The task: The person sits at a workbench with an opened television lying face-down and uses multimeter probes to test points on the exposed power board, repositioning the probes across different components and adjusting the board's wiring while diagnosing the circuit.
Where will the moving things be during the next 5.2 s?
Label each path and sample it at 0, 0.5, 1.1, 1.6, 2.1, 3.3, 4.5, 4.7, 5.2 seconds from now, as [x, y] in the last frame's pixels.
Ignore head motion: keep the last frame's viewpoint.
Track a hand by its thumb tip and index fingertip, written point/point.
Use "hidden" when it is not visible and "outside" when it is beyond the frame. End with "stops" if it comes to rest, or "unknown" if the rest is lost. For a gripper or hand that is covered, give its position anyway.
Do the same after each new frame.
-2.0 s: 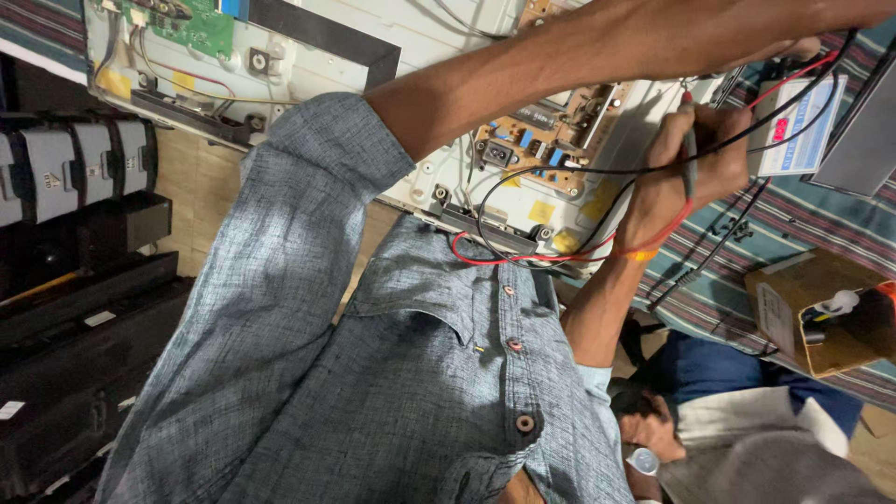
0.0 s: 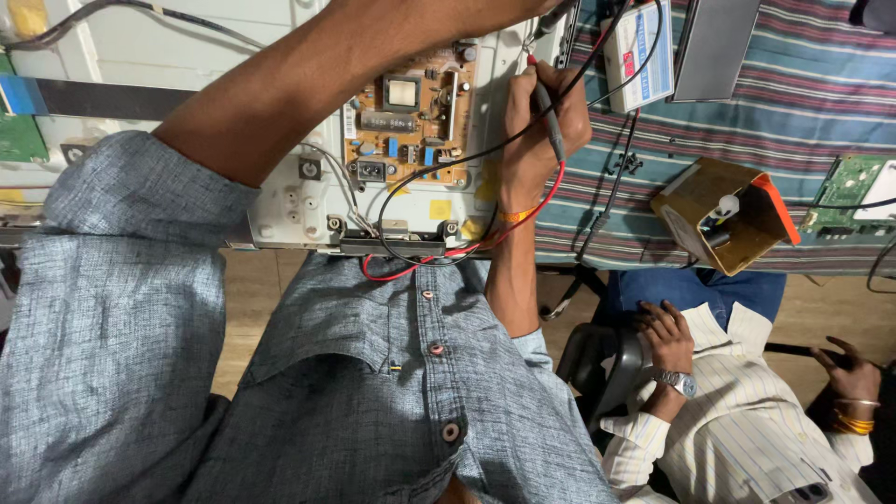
red-tipped test probe with red lead: [547, 112] [546, 111] [546, 109] [575, 90] outside [538, 115] [556, 111] [550, 116] [531, 118]
right hand: [534, 70]/[537, 73] [534, 70]/[536, 78] [537, 67]/[542, 74] [553, 42]/[548, 54] outside [527, 74]/[532, 86] [538, 62]/[541, 75] [540, 71]/[532, 79] [520, 86]/[531, 75]

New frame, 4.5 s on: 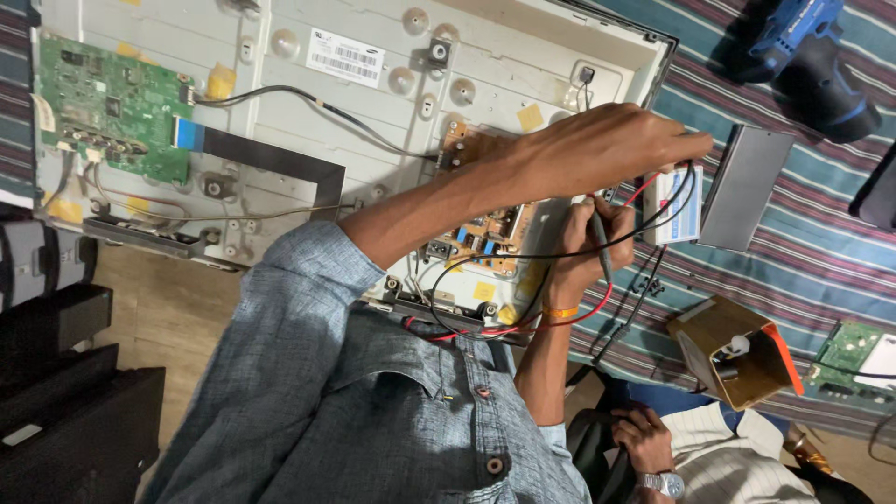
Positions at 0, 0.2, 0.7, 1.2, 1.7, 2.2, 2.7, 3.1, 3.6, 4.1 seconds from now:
red-tipped test probe with red lead: [599, 238] [594, 241] [579, 240] [584, 253] [592, 233] [599, 225] [609, 223] [614, 211] [607, 205] [605, 204]
grey test probe with black lead: hidden hidden [625, 176] [623, 176] [617, 180] [599, 174] [599, 171] [595, 158] [602, 165] [601, 170]
left hand: [660, 157]/[677, 148] [661, 165]/[676, 155] [650, 171]/[656, 153] [647, 171]/[661, 151] [623, 168]/[638, 153] [587, 165]/[610, 156] [588, 162]/[599, 150] [583, 155]/[588, 141] [581, 164]/[603, 151] [584, 170]/[604, 156]
right hand: [591, 199]/[591, 208] [592, 207]/[584, 210] [574, 214]/[585, 208] [580, 220]/[587, 223] [580, 201]/[599, 197] [581, 191]/[597, 196] [587, 192]/[606, 200] [586, 182]/[608, 190] [573, 182]/[605, 186] [571, 184]/[603, 187]

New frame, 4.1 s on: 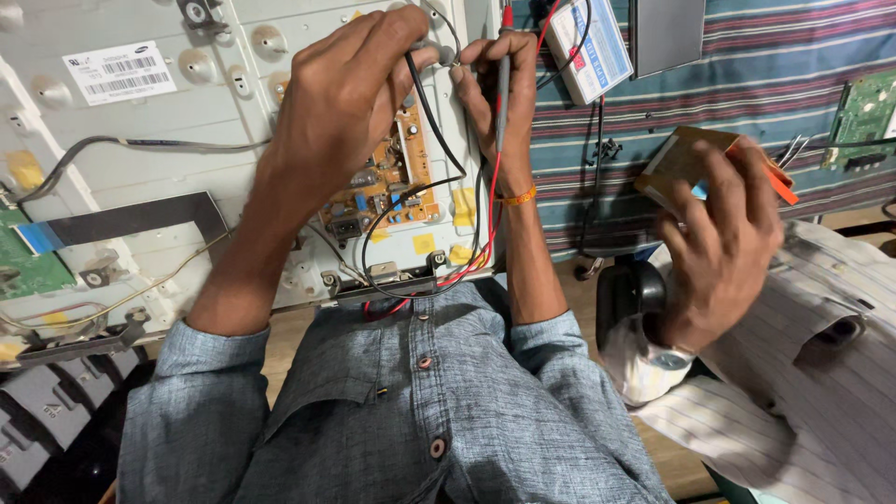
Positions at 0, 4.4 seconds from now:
right hand: [457, 72]/[491, 58] [437, 70]/[511, 22]

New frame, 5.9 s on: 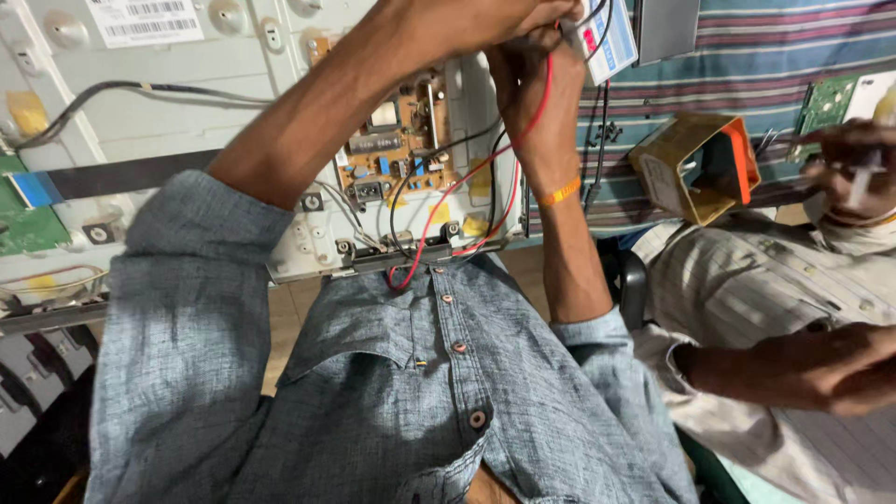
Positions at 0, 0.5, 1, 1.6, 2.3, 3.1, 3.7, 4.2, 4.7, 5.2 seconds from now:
red-tipped test probe with red lead: hidden [594, 76] [611, 120] [616, 154] [568, 143] stops
grey test probe with black lead: hidden hidden [498, 7] [594, 180] [600, 165] [607, 148] stops
white cable connector with wires: hidden hidden hidden hidden [461, 27] [483, 30] [478, 36] [484, 14] [480, 20] [471, 18]
right hand: [493, 45]/[500, 42] [558, 53]/[567, 50] [602, 102]/[603, 79] [593, 163]/[599, 156] [585, 119]/[595, 84] [487, 48]/[499, 20] [482, 45]/[489, 32] [495, 26]/[496, 17] [493, 29]/[490, 23] [481, 27]/[477, 18]

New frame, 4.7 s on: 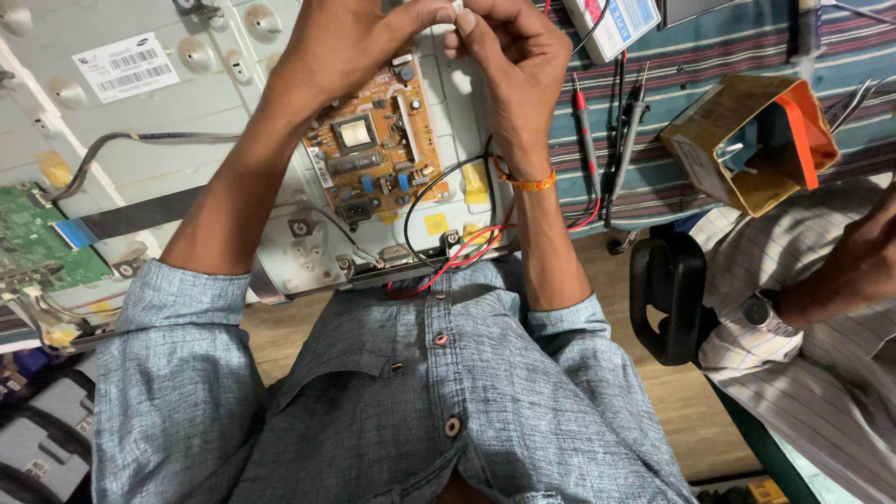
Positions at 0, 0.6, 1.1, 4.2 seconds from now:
left hand: [437, 7]/outside [439, 4]/[446, 8] unknown

